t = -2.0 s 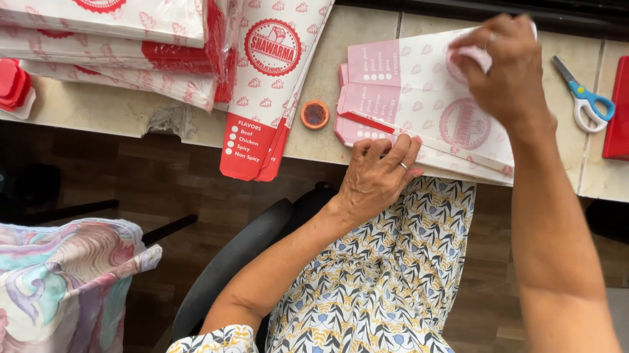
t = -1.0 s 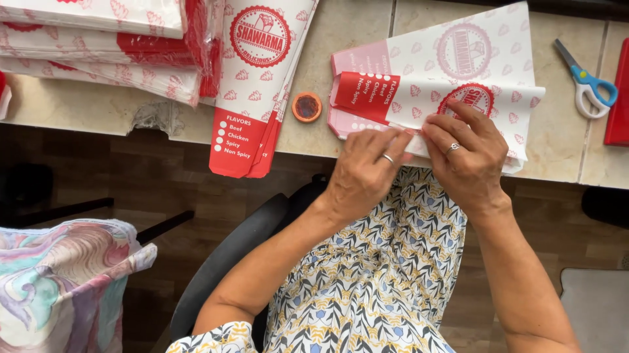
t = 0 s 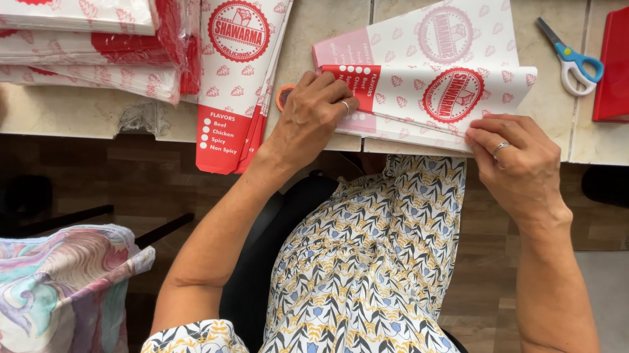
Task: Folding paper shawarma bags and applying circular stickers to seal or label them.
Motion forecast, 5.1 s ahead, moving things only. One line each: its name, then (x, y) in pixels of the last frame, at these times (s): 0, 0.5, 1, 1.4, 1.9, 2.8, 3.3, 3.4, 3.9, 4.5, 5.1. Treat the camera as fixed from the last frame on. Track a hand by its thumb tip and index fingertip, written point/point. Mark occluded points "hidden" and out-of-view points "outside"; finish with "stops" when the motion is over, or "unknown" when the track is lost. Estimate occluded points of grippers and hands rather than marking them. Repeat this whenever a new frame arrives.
small round orange cap: (285, 97) (285, 97) (285, 97) (285, 97) (285, 97) (285, 97) (285, 97) (285, 97) (285, 97) (285, 97) (409, 82)
left hand: (350, 99)/(350, 103) (345, 94)/(351, 106) (343, 96)/(347, 112) (359, 110)/(378, 110) (357, 107)/(356, 129) (401, 146)/(402, 133) (367, 116)/(384, 108) (362, 108)/(377, 110) (362, 122)/(386, 110) (412, 148)/(400, 131) (410, 148)/(411, 116)
right hand: (473, 128)/(471, 132) (473, 132)/(473, 136) (471, 132)/(474, 135) (480, 126)/(462, 126) (475, 122)/(455, 125) (396, 103)/(403, 99) (456, 127)/(459, 132) (472, 129)/(476, 136) (476, 128)/(458, 132) (363, 101)/(352, 92) (407, 83)/(399, 74)

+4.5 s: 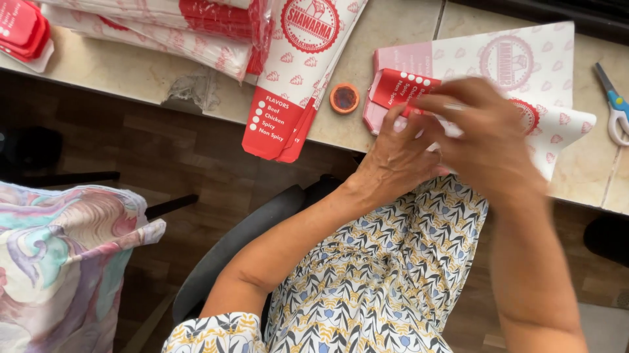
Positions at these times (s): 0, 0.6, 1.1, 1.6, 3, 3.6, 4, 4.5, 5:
red and white shawarma paper bag: (477, 113) (470, 114) (473, 116) (477, 118) (477, 118) (479, 108) (312, 78) (305, 57) (312, 56)
small round orange cap: (344, 98) (467, 102) (488, 93) (412, 85) (552, 154) (602, 173) (602, 171) (602, 174) (609, 172)
left hand: (455, 166)/(448, 148) (449, 167)/(463, 135) (442, 179)/(465, 137) (449, 165)/(468, 136) (426, 139)/(469, 132) (454, 110)/(474, 101) (317, 103)/(277, 82) (325, 95)/(275, 90) (335, 115)/(270, 65)
right hand: (422, 112)/(415, 101) (465, 102)/(460, 92) (477, 99)/(478, 85) (400, 90)/(401, 76) (526, 157)/(543, 143) (584, 168)/(601, 159) (581, 167)/(599, 159) (583, 169)/(601, 162) (585, 164)/(626, 158)

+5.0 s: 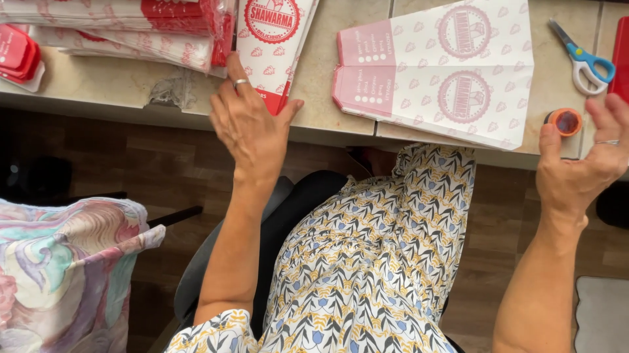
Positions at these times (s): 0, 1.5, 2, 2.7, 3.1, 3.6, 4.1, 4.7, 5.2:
red and white shawarma paper bag: (268, 44) (263, 60) stops
left hand: (303, 101)/(229, 56) (350, 117)/(341, 57) (360, 119)/(346, 84) (360, 120)/(345, 84) (358, 120)/(345, 85) (359, 118)/(345, 85) (359, 116)/(345, 86) (362, 119)/(347, 85) (360, 114)/(346, 85)
right hand: (551, 120)/(588, 108) (487, 152)/(526, 110) (485, 150)/(521, 118) (456, 139)/(465, 121) (427, 130)/(435, 120) (432, 128)/(435, 124) (431, 126)/(436, 124) (433, 124)/(437, 124) (428, 128)/(436, 120)

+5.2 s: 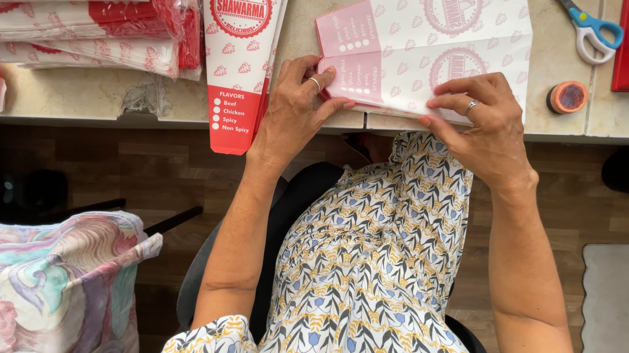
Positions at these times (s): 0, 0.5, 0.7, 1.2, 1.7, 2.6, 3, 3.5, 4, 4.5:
left hand: (349, 102)/(331, 72) (350, 104)/(333, 74) (352, 107)/(333, 73) (349, 103)/(333, 71) (348, 95)/(332, 70) (347, 97)/(334, 64) (344, 110)/(312, 50) (338, 101)/(330, 80) (339, 100)/(329, 79) (340, 95)/(333, 95)
right hand: (423, 112)/(430, 103) (423, 108)/(429, 106) (423, 108)/(430, 105) (425, 102)/(430, 104) (426, 104)/(431, 103) (384, 101)/(394, 95) (382, 99)/(387, 102) stops

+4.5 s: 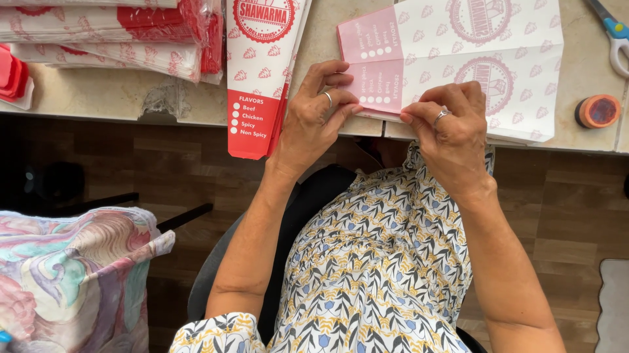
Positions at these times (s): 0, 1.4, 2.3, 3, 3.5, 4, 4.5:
left hand: (360, 104)/(352, 104) (358, 92)/(360, 89) (400, 152)/(415, 110) (395, 173)/(439, 109) (393, 165)/(437, 110) stops
right hand: (403, 106)/(405, 109) (404, 112)/(411, 105) (436, 110)/(444, 107) (470, 118)/(484, 111) (468, 120)/(490, 115) (492, 116)/(513, 117) (590, 116)/(583, 108)

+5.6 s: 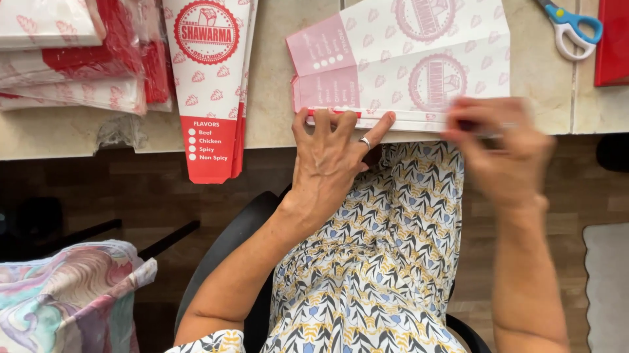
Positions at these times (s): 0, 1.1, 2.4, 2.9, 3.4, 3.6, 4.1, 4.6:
red and white shawarma paper bag: (407, 56) (397, 61) (401, 59) (405, 63) (402, 54) (407, 52) (409, 52) (409, 82)
small round orange cap: (466, 123) (365, 113) hidden hidden (275, 106) stops
left hand: (364, 168)/(390, 115) (343, 121)/(354, 107) (302, 111)/(307, 100) (288, 116)/(309, 89) (372, 142)/(369, 129) (388, 139)/(375, 105) stops
right hand: (445, 127)/(459, 110) (349, 128)/(359, 97) (395, 117)/(393, 121) (391, 114)/(402, 119) (386, 102)/(396, 111) (394, 110)/(399, 107) outside (387, 107)/(390, 113)

